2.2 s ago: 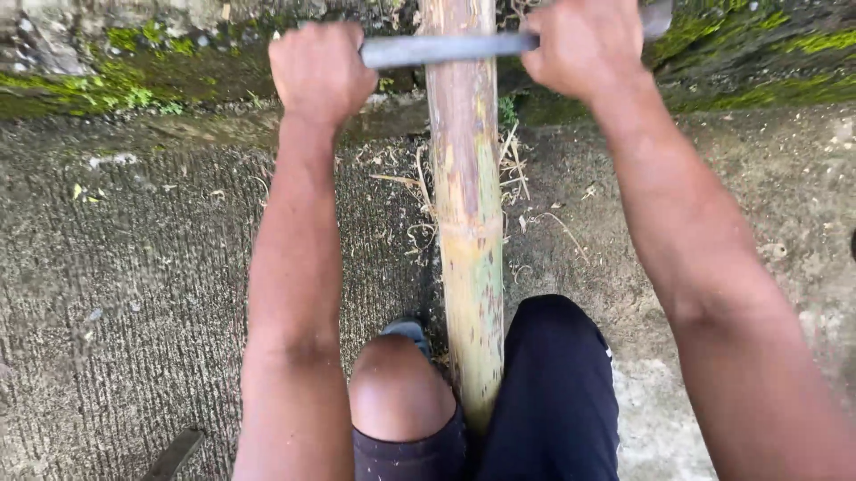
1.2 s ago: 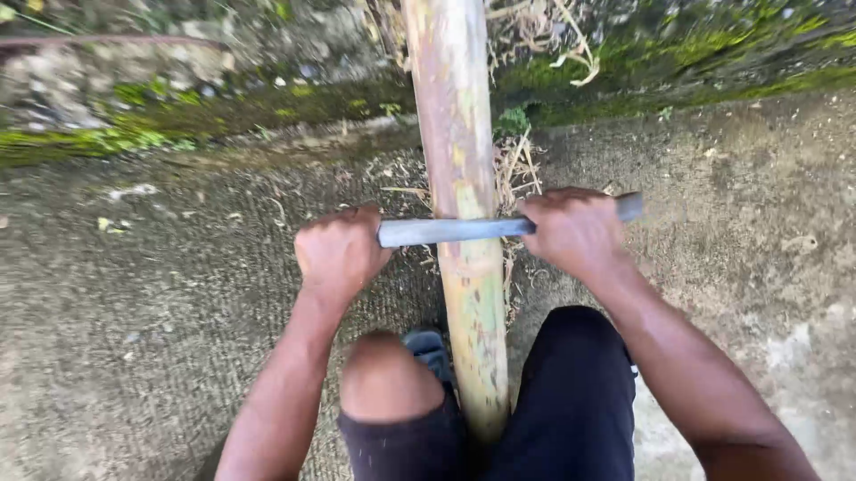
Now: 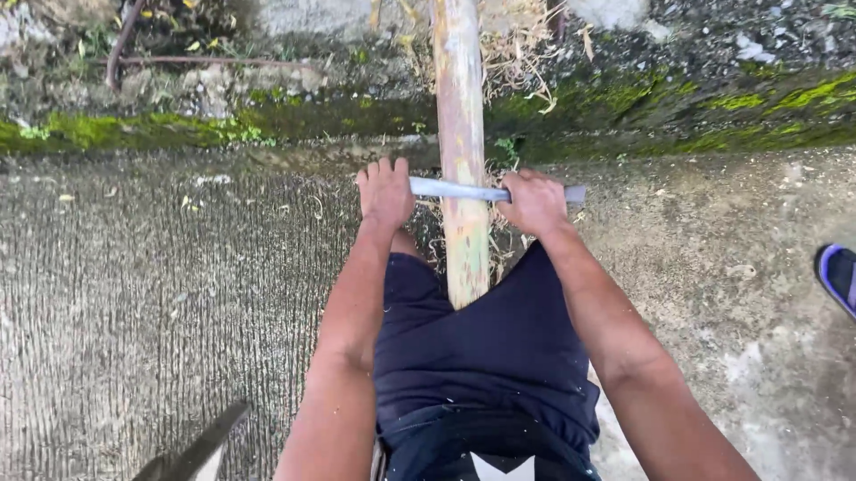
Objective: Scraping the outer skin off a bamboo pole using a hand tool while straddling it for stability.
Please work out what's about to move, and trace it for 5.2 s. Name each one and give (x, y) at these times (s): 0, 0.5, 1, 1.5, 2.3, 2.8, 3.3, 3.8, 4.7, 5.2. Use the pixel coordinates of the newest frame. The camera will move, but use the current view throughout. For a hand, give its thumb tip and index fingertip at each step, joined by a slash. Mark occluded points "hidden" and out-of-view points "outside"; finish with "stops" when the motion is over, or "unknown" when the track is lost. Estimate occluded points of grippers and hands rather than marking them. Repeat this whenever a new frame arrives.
long metal scraping blade: (471, 192) (478, 192) (466, 219) (470, 233) (459, 169) (459, 182) (458, 143) (463, 185) (465, 214) (458, 190)
left hand: (403, 188)/(400, 172) (400, 189)/(400, 180) (404, 212)/(389, 211) (394, 222)/(394, 222) (385, 167)/(384, 167) (386, 177)/(382, 177) (384, 140)/(382, 142) (395, 190)/(387, 193) (398, 210)/(392, 209) (387, 186)/(387, 185)
right hand: (504, 202)/(510, 195) (514, 199)/(517, 181) (512, 218)/(526, 217) (517, 232)/(525, 232) (512, 181)/(515, 179) (510, 199)/(517, 200) (511, 152)/(521, 158) (514, 195)/(525, 186) (515, 228)/(521, 224) (508, 204)/(515, 204)

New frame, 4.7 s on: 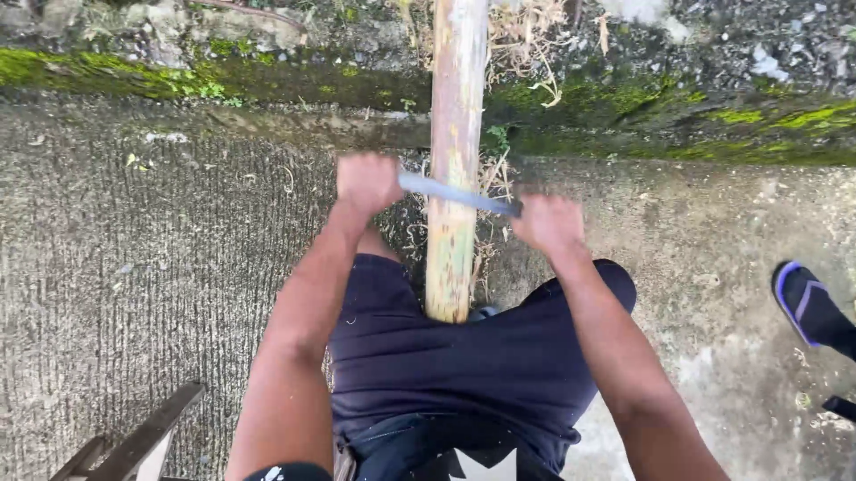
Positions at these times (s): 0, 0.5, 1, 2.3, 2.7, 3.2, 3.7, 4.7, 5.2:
long metal scraping blade: (465, 196) (461, 170) (467, 141) (482, 151) (482, 208) (483, 194) (484, 222) (471, 215) (467, 160)
left hand: (393, 186)/(387, 184) (384, 159)/(384, 157) (390, 127)/(388, 128) (402, 124)/(401, 126) (411, 193)/(409, 194) (410, 181)/(411, 183) (414, 210)/(409, 212) (399, 186)/(395, 188) (391, 151)/(388, 149)
right hand: (517, 216)/(524, 212) (513, 190)/(520, 190) (524, 150)/(532, 156) (538, 161)/(548, 166) (540, 218)/(554, 223) (534, 209)/(544, 206) (538, 237)/(548, 234) (524, 215)/(535, 206) (527, 173)/(534, 177)

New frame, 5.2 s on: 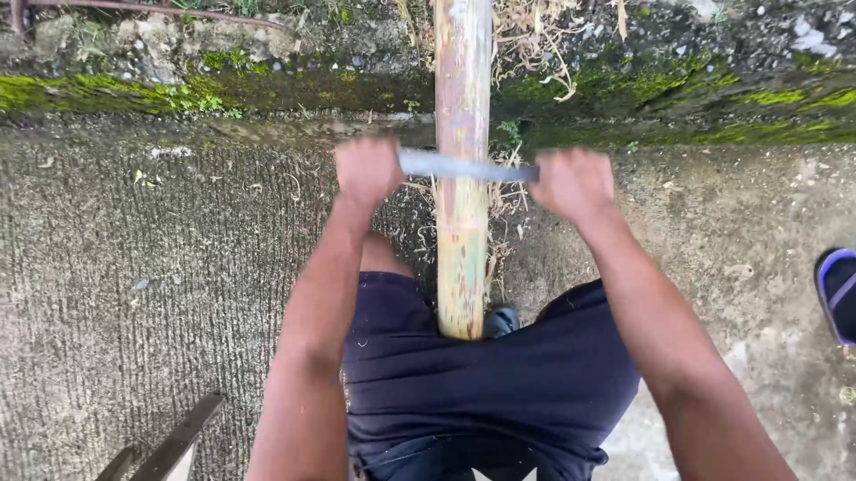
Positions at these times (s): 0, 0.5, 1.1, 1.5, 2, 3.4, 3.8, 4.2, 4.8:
long metal scraping blade: (475, 170) (472, 174) (476, 125) (488, 184) (479, 209) (477, 178) (479, 189) (476, 184) (474, 181)
left hand: (393, 162)/(390, 160) (393, 172)/(389, 169) (394, 125)/(390, 123) (411, 165)/(406, 168) (408, 177)/(405, 179) (398, 161)/(394, 160) (399, 159)/(398, 161) (400, 156)/(398, 159) (392, 161)/(387, 165)
right hand: (541, 182)/(548, 186) (538, 179)/(544, 173) (539, 144)/(546, 140) (535, 214)/(543, 209) (522, 230)/(530, 229) (535, 195)/(545, 198) (532, 214)/(538, 222) stops

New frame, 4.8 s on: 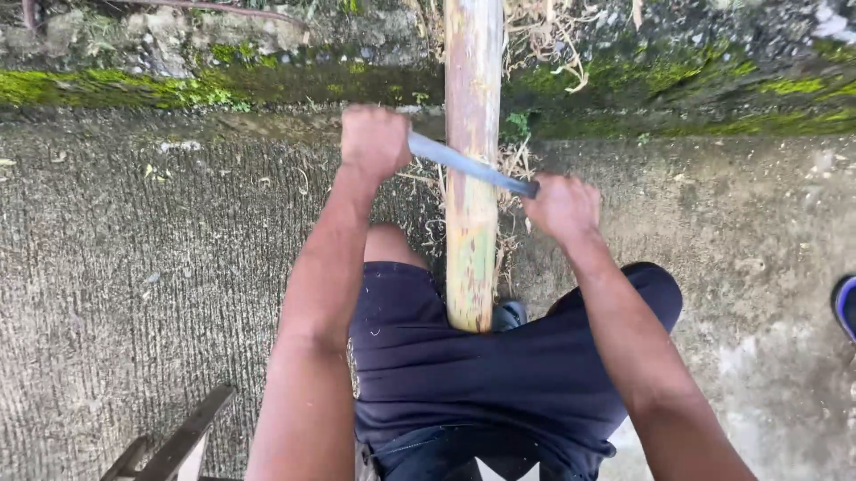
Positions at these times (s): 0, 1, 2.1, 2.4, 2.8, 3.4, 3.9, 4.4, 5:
long metal scraping blade: (476, 168) (479, 173) (473, 159) (484, 174) (486, 87) (497, 269) (481, 192) (479, 202) (489, 239)
left hand: (394, 149)/(390, 153) (404, 163)/(400, 165) (390, 154)/(386, 152) (398, 171)/(393, 167) (391, 72)/(392, 71) (424, 245)/(422, 243) (409, 201)/(405, 201) (406, 199)/(403, 198) (408, 209)/(401, 212)
right hand: (535, 200)/(540, 206) (544, 199)/(553, 197) (540, 173)/(548, 181) (551, 181)/(558, 177) (554, 96)/(561, 95) (560, 290)/(574, 279) (547, 207)/(560, 204) (540, 210)/(552, 201) (552, 234)/(565, 226)

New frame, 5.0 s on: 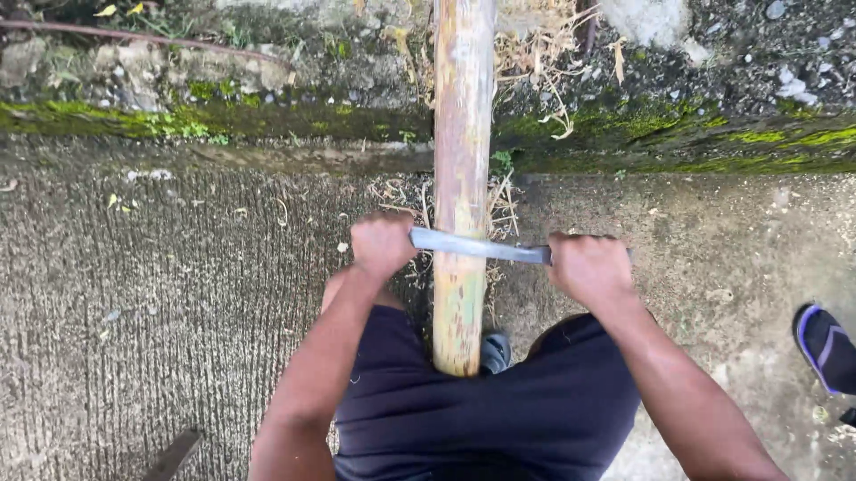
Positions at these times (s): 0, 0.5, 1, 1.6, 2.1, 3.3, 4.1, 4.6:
long metal scraping blade: (487, 249) (483, 259) (482, 215) (478, 249) (477, 259) (487, 105) (497, 128) (491, 199)
left hand: (405, 214)/(398, 216) (404, 223)/(401, 221) (400, 187)/(397, 187) (417, 191)/(408, 195) (426, 191)/(417, 195) (405, 65)/(395, 68) (409, 91)/(404, 92) (417, 176)/(406, 181)
right hand: (550, 248)/(563, 240) (544, 255)/(554, 248) (537, 225)/(546, 226) (518, 256)/(525, 250) (502, 273)/(515, 265) (533, 149)/(540, 150) (545, 155)/(553, 165) (547, 226)/(552, 219)

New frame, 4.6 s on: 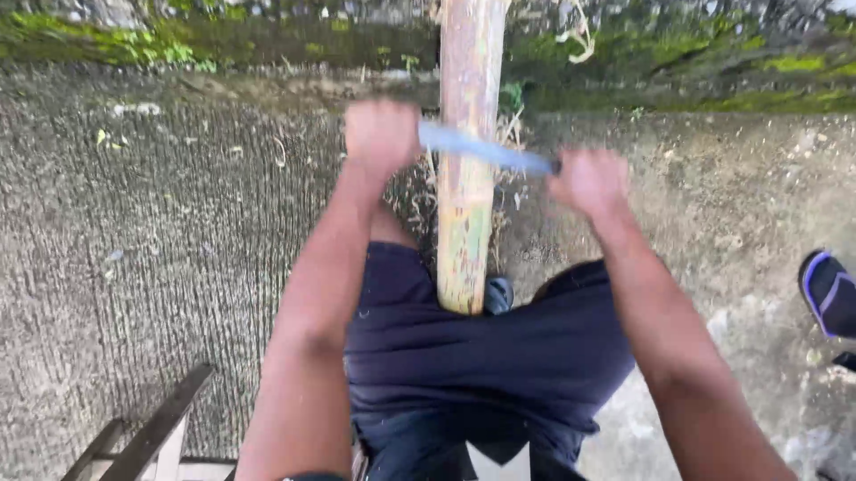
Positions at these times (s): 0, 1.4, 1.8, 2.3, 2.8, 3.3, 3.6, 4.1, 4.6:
long metal scraping blade: (492, 152) (481, 170) (480, 146) (483, 198) (485, 219) (480, 186) (486, 115) (490, 131) (489, 180)
left hand: (414, 130)/(403, 135) (455, 172)/(425, 159) (458, 146)/(433, 136) (460, 198)/(437, 180) (459, 210)/(434, 198) (451, 183)/(422, 174) (459, 124)/(428, 118) (466, 142)/(445, 130) (468, 169)/(446, 156)
right hand: (551, 179)/(556, 172) (500, 172)/(529, 185) (499, 155)/(530, 168) (501, 205)/(530, 214) (500, 219)/(528, 227) (484, 185)/(508, 193) (488, 131)/(519, 146) (498, 147)/(524, 158) (501, 175)/(521, 185)

